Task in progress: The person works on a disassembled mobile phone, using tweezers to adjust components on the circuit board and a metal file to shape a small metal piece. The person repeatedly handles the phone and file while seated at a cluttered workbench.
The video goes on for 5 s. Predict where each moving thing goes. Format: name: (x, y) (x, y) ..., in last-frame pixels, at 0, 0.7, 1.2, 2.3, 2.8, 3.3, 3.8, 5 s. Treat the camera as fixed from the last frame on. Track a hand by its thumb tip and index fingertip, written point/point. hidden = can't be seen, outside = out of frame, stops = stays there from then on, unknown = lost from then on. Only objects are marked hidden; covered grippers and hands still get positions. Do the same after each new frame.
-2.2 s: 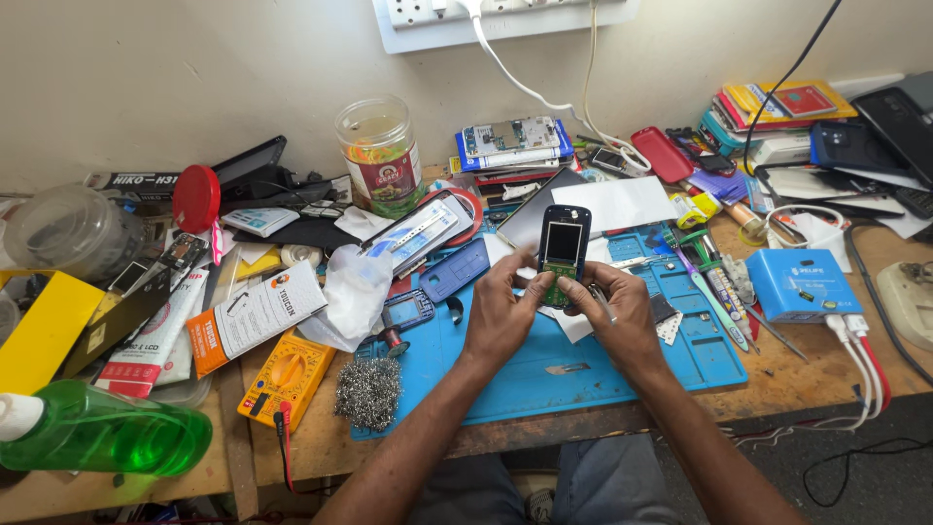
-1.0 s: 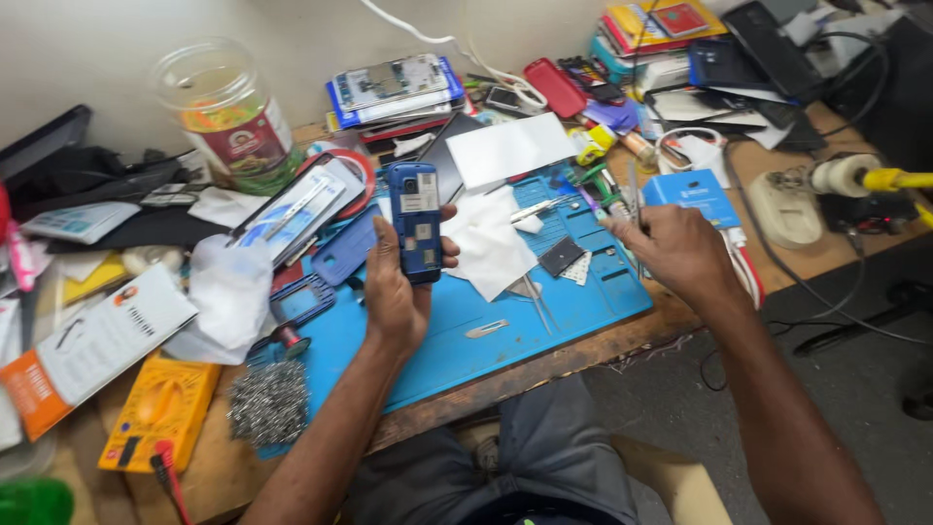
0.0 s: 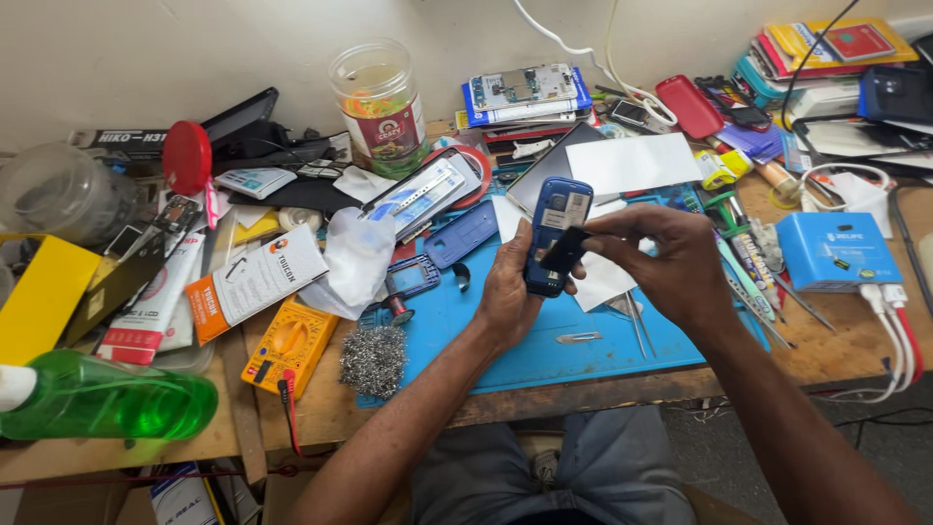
dark blue keypad phone with exposed circuit board: (555, 236) (558, 239) (558, 240) (546, 221) (551, 203) (540, 208) stops
steel tweezers with perforated grip: (757, 312) (757, 312) (757, 312) (739, 290) (689, 205) (623, 196) (620, 203) (616, 205)
left hand: (518, 221)/(574, 233) (522, 224)/(574, 239) (518, 225)/(570, 244) (554, 247)/(551, 224) (563, 222)/(563, 200) (548, 227)/(547, 211) (547, 235)/(544, 219) (546, 237)/(541, 225)
right hand: (596, 249)/(596, 229) (572, 251)/(570, 234) (567, 258)/(564, 239) (749, 320)/(747, 291) (684, 212)/(686, 198) (595, 218)/(599, 208) (593, 223)/(596, 215) (592, 226)/(595, 219)

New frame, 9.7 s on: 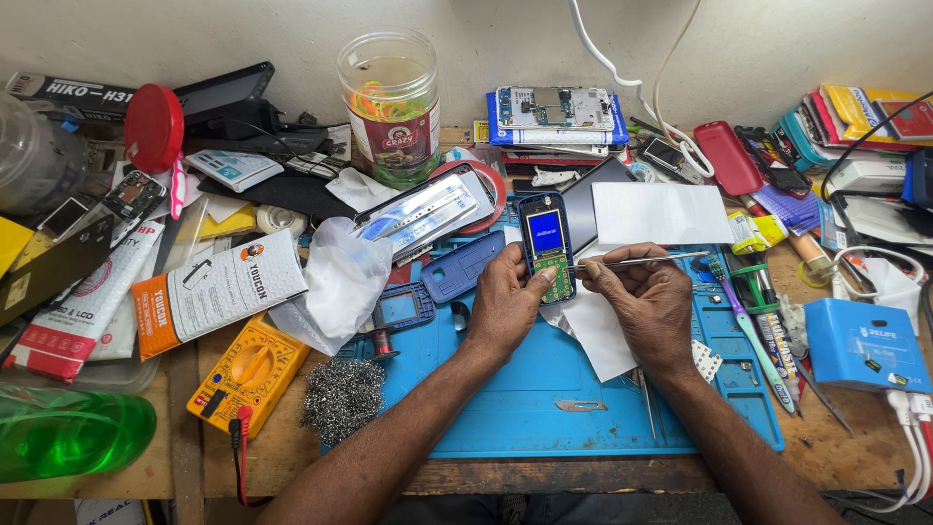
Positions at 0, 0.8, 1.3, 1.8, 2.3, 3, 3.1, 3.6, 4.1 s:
dark blue keypad phone with exposed circuit board: (547, 248) (557, 251) (566, 252) (551, 235) (569, 273) (522, 302) (518, 301) (533, 311) (533, 311)
steel tweezers with perforated grip: (639, 260) (742, 215) (717, 356) (675, 338) stops
long steel tweezers: hidden (664, 283) (664, 283) (699, 259) (744, 362) (698, 460) (674, 455) (657, 468) (641, 398)
left hand: (551, 271)/(548, 265) (558, 272)/(563, 250) (558, 268)/(572, 255) (547, 241)/(556, 237) (562, 281)/(565, 260) (505, 305)/(498, 276) (497, 308)/(488, 285) (650, 403)/(653, 400) (453, 361)/(449, 348)
right hand: (598, 270)/(602, 260) (708, 219)/(704, 207) (701, 327)/(722, 310) (717, 273)/(699, 258) (777, 415)/(765, 393) (742, 439)/(741, 424) (688, 413)/(674, 396) (667, 415)/(632, 407) (615, 371)/(602, 368)

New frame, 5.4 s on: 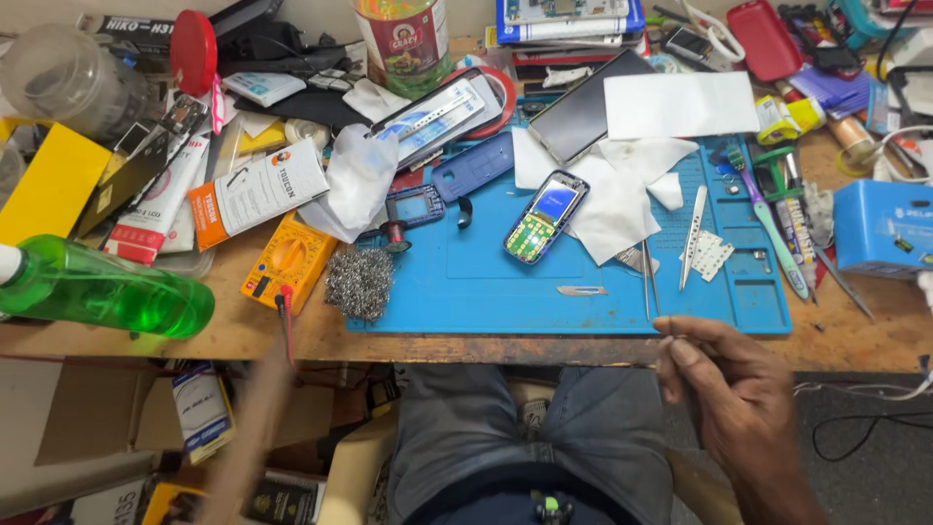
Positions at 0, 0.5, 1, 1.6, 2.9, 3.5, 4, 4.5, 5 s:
long steel tweezers: (674, 350) (624, 318) (626, 320) (619, 313) (603, 337) (591, 345) (628, 306) (644, 290) (634, 315)
flat rusty metal file: (259, 416) (554, 307) (567, 312) stops
left hand: (262, 492)/(250, 439) (505, 386)/(518, 311) (510, 397)/(522, 325) (516, 397)/(523, 332) (530, 394)/(533, 324) stops
right hand: (682, 352)/(666, 328) (629, 337)/(615, 303) (626, 348)/(607, 316) (628, 349)/(600, 323) (619, 355)/(585, 334) (623, 338)/(594, 318) (651, 336)/(614, 310) (634, 330)/(609, 298) (641, 327)/(624, 307)

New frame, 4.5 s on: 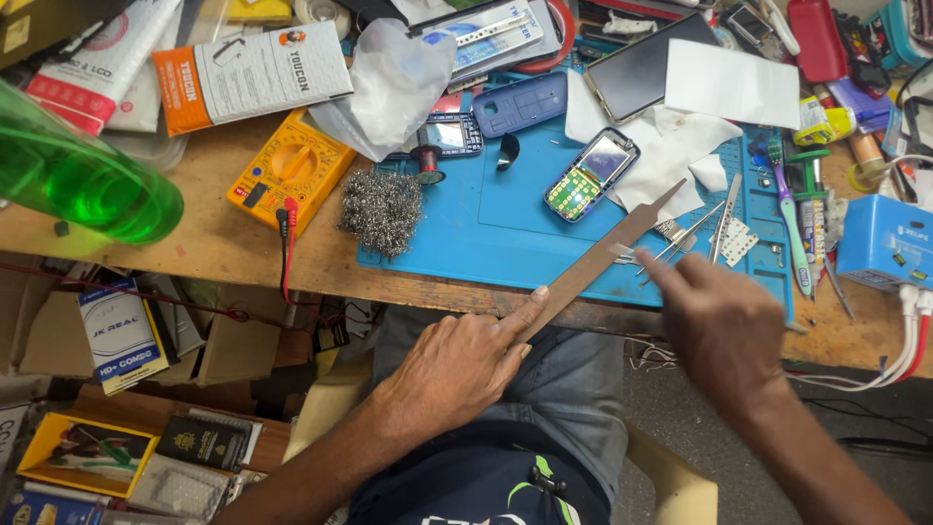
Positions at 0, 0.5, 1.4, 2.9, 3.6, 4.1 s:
long steel tweezers: (650, 265) (631, 289) (599, 308) (686, 263) (686, 254) (622, 288)
right hand: (631, 303)/(614, 268) (635, 301)/(621, 279) (640, 307)/(615, 287) (656, 284)/(629, 260) (677, 271)/(656, 252) (640, 308)/(617, 281)

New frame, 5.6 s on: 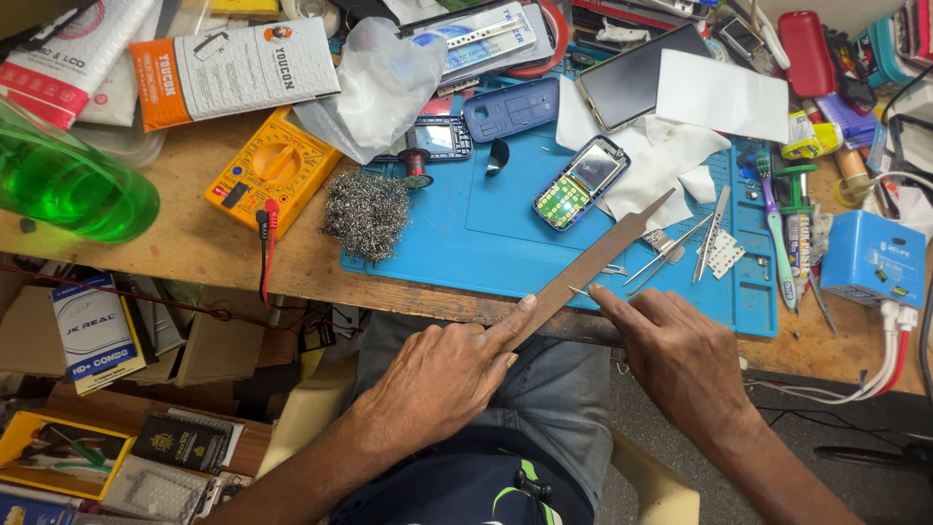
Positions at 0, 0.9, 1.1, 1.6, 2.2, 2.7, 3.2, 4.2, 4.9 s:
long steel tweezers: (601, 300) (611, 302) (603, 305) (617, 328) (608, 387) (621, 392) (621, 375) (568, 368) (703, 328)
flat rusty metal file: (574, 279) (576, 277) (576, 275) (554, 276) (534, 283) (534, 283) (544, 279) (533, 266) (524, 276)
left hand: (510, 360)/(524, 295) (510, 362)/(525, 294) (508, 362)/(523, 293) (491, 339)/(488, 293) (581, 322)/(588, 325) (570, 307)/(581, 313) (521, 356)/(514, 319) (454, 310)/(466, 288) (444, 287)/(458, 266)
right hand: (619, 327)/(599, 297) (631, 303)/(586, 282) (639, 293)/(596, 275) (627, 329)/(605, 309) (609, 365)/(585, 340) (618, 418)/(619, 365) (590, 340)/(597, 322) (546, 340)/(530, 318) (639, 302)/(625, 287)

